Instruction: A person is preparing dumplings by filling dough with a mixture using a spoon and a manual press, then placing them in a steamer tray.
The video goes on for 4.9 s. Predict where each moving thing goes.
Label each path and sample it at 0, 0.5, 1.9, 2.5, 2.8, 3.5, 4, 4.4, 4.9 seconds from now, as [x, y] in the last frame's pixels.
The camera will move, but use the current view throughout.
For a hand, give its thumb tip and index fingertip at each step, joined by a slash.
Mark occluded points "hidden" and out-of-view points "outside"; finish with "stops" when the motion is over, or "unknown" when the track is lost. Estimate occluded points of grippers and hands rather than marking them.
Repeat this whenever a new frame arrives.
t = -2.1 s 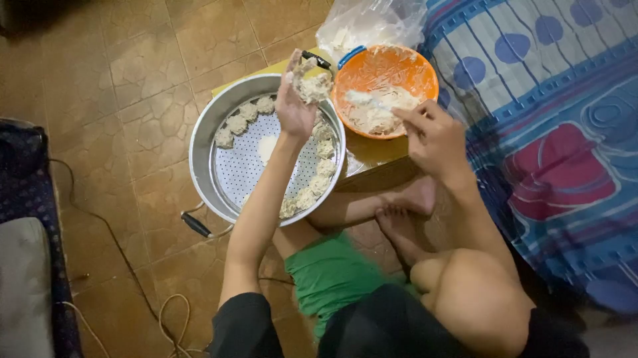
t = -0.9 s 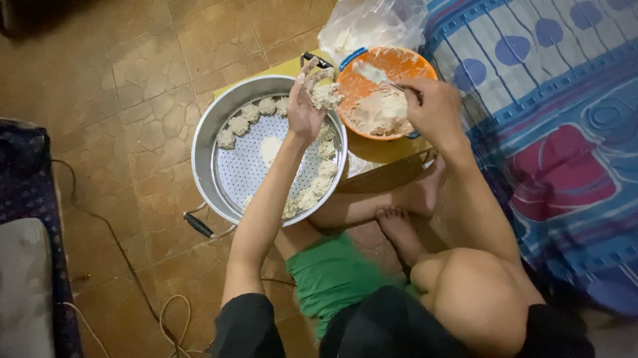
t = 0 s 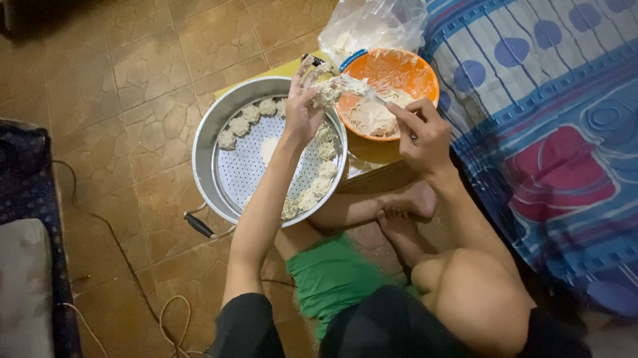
metal spoon: [377, 98] [365, 103] [371, 94] [385, 81] [377, 83] stops
filled dumpling: [330, 91] [330, 93] [327, 98] [266, 128] [249, 168] [230, 181] [226, 190] [225, 192] [224, 195]
left hand: [318, 92]/[309, 59] [318, 91]/[307, 52] [318, 94]/[314, 53] [278, 138]/[279, 103] [249, 171]/[254, 160] [237, 181]/[237, 167] [233, 186]/[241, 183] [235, 187]/[240, 182] [227, 187]/[224, 184]
right hand: [401, 120]/[389, 106] [391, 121]/[378, 109] [404, 115]/[388, 101] [404, 105]/[393, 88] [398, 106]/[386, 91] stops

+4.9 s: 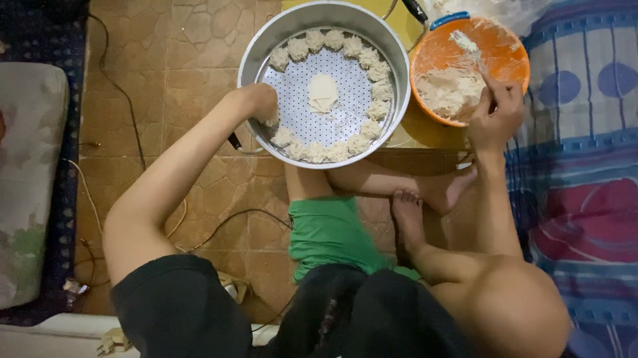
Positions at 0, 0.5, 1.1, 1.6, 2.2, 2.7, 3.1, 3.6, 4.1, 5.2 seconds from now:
metal spoon: [477, 58] [476, 58] [474, 58] [478, 58] [483, 60] [479, 60] [487, 53] [546, 51] [554, 33] [504, 38]
square dumpling wrapper: hidden hidden [322, 91] [325, 93] [327, 75] outside [358, 29] [368, 31] [372, 38] [369, 42]
left hand: [266, 113]/[263, 110] [263, 122]/[279, 118] [265, 104]/[292, 97] [317, 97]/[321, 85] [316, 71]/[329, 66] outside outside outside [362, 15]/outside [366, 40]/outside
right hand: [487, 89]/[483, 73] [488, 91]/[482, 70] [487, 91]/[482, 73] [490, 92]/[485, 72] [492, 93]/[489, 73] [491, 90]/[486, 72] [495, 89]/[495, 71] [543, 87]/[544, 69] [556, 57]/[556, 37] [538, 44]/[544, 41]

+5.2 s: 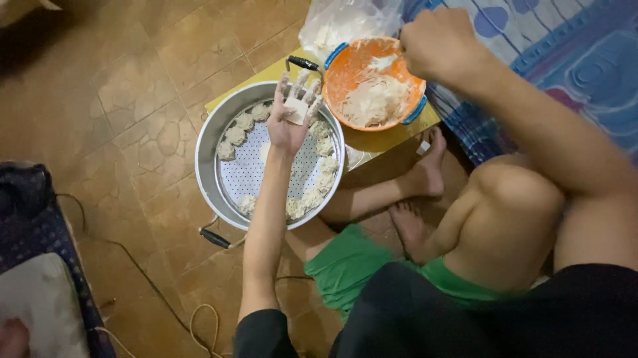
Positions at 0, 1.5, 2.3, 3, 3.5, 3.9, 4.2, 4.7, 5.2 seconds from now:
metal spoon: [392, 60] [403, 68] [387, 49] [355, 79] [362, 79] [352, 64] [343, 59] [349, 82] [358, 76]
square dumpling wrapper: [295, 110] [304, 102] [325, 96] [326, 85] [329, 88] [314, 77] [302, 73] [313, 95] [317, 90]
left hand: [292, 112]/[286, 72] [303, 103]/[303, 85] [315, 90]/[320, 72] [318, 87]/[316, 64] [321, 91]/[319, 67] [297, 74]/[316, 61] [292, 75]/[299, 55] [295, 98]/[301, 81] [301, 95]/[303, 80]
right hand: [418, 52]/[421, 47] [415, 73]/[418, 76] [407, 51]/[408, 42] [383, 79]/[365, 78] [399, 77]/[377, 76] [390, 63]/[368, 63] [380, 54]/[361, 56] [384, 75]/[361, 80] [395, 75]/[375, 71]

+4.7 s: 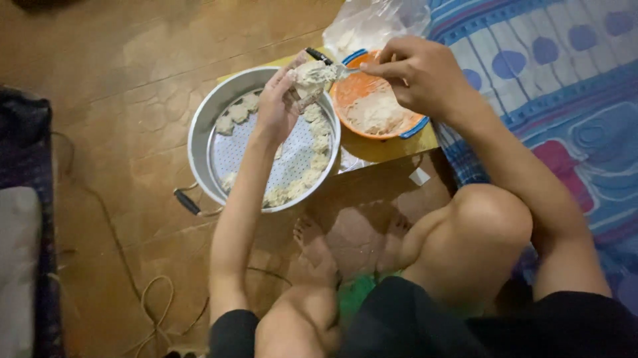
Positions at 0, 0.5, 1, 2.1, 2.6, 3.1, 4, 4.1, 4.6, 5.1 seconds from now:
metal spoon: [351, 70] [361, 67] [375, 47] [377, 90] [376, 90] [371, 73] [341, 69] [341, 67] [345, 66] [353, 47]
left hand: [292, 75]/[302, 59] [299, 74]/[305, 59] [297, 75]/[305, 61] [309, 78]/[311, 62] [304, 80]/[312, 62] [296, 75]/[309, 58] [305, 76]/[310, 58] [304, 77]/[309, 60] [299, 71]/[315, 62] [302, 78]/[307, 60]
right hand: [387, 71]/[364, 70] [398, 75]/[379, 65] [413, 51]/[403, 42] [392, 84]/[398, 80] [394, 86]/[388, 91] [394, 74]/[384, 70] [369, 60]/[356, 66] [375, 57]/[357, 63] [381, 57]/[359, 61] [392, 43]/[374, 42]

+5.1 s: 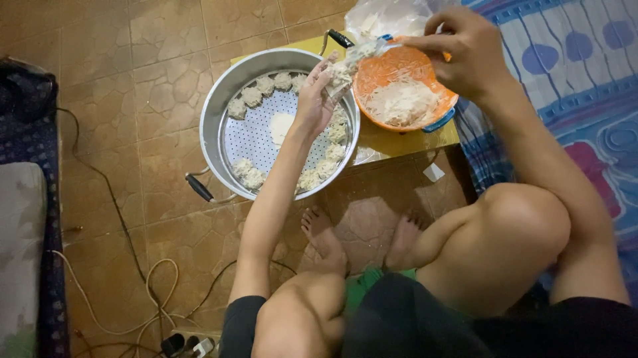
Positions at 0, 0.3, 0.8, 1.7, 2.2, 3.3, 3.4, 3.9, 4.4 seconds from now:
metal spoon: [385, 44] [373, 57] [374, 60] [375, 62] [393, 39] [385, 49] [385, 50] [382, 65] [389, 56]
square dumpling wrapper: [341, 77] [345, 74] [345, 74] [338, 69] [325, 65] [327, 61] [326, 61] [331, 63] [340, 61]
left hand: [328, 73]/[334, 56] [332, 77]/[337, 53] [329, 78]/[334, 52] [323, 73]/[324, 46] [314, 72]/[309, 40] [326, 79]/[304, 36] [326, 81]/[303, 35] [331, 87]/[307, 36] [338, 78]/[331, 51]
right hand: [424, 42]/[406, 40] [413, 51]/[392, 53] [411, 53]/[391, 55] [404, 61]/[393, 61] [424, 47]/[413, 38] [411, 55]/[405, 49] [415, 55]/[406, 48] [403, 64]/[401, 60] [417, 57]/[410, 50]

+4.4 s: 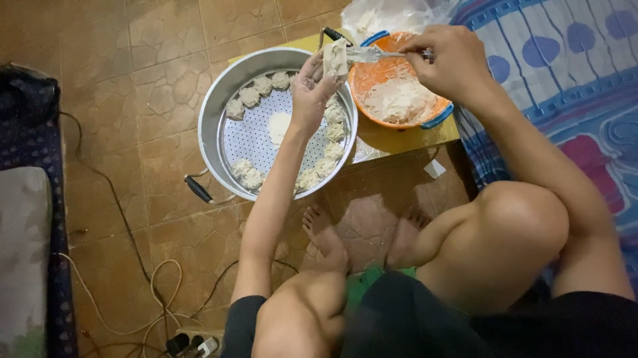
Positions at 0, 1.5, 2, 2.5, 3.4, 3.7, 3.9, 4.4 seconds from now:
metal spoon: [384, 54] [381, 61] [379, 59] [386, 49] [379, 48] [402, 41] [408, 70] [402, 67]
left hand: [334, 76]/[326, 50] [344, 87]/[326, 46] [322, 70]/[318, 45] [329, 76]/[325, 52] [323, 74]/[313, 43] [316, 68]/[313, 46] [315, 67]/[314, 47] [320, 73]/[320, 50]
right hand: [412, 54]/[405, 47] [404, 60]/[398, 53] [404, 57]/[398, 51] [416, 47]/[408, 43] [407, 46]/[400, 43] [432, 42]/[426, 36] [435, 63]/[432, 58] [399, 82]/[408, 78]

